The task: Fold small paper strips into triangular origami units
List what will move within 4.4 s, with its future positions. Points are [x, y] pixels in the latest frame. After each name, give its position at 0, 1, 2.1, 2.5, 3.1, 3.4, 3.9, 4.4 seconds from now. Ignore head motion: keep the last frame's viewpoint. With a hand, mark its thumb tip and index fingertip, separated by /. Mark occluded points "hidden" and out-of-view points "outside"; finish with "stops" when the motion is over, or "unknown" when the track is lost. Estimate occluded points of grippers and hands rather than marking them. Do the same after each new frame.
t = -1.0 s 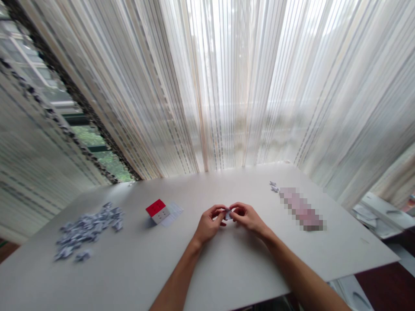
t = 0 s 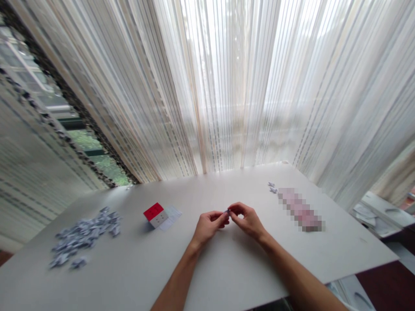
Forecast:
left hand: [227, 215]/[228, 215] [227, 215]/[230, 216] [225, 215]/[226, 216] [225, 215]/[226, 215] [226, 214]/[227, 215] [225, 213]/[227, 215] [226, 213]/[225, 204] [226, 214]/[225, 206]

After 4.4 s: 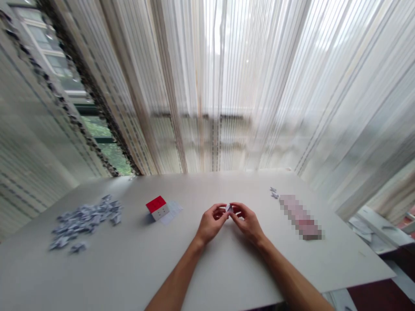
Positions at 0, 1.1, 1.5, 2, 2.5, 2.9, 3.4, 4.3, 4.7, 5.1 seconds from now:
right hand: [232, 214]/[231, 206] [230, 216]/[229, 211] [230, 217]/[228, 216] [232, 214]/[231, 209] [237, 209]/[233, 205] [233, 213]/[233, 210] stops

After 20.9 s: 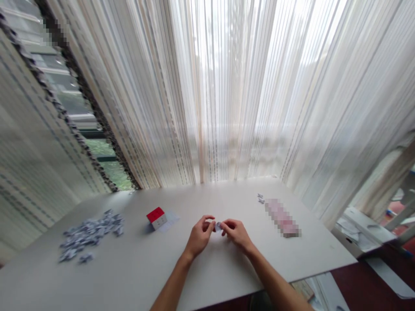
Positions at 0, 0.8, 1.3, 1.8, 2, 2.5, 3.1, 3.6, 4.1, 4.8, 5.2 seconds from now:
small white folded paper: [218, 226] [226, 252] [222, 244] [220, 250] [221, 249] [217, 247] [220, 252] [218, 246] [220, 245] [223, 249] [223, 250]
left hand: [217, 224]/[217, 222] [226, 259]/[224, 244] [220, 248]/[220, 242] [218, 247]/[219, 246] [220, 250]/[220, 242] [214, 254]/[215, 244] [217, 257]/[218, 249] [219, 263]/[218, 255] [220, 262]/[219, 253] [221, 263]/[222, 255] [222, 264]/[223, 254]
right hand: [221, 224]/[220, 230] [230, 250]/[229, 247] [224, 246]/[224, 241] [223, 252]/[223, 249] [225, 249]/[225, 246] [224, 251]/[223, 241] [226, 253]/[224, 250] [224, 261]/[224, 251] [226, 260]/[226, 252] [228, 260]/[225, 254] [230, 259]/[227, 254]

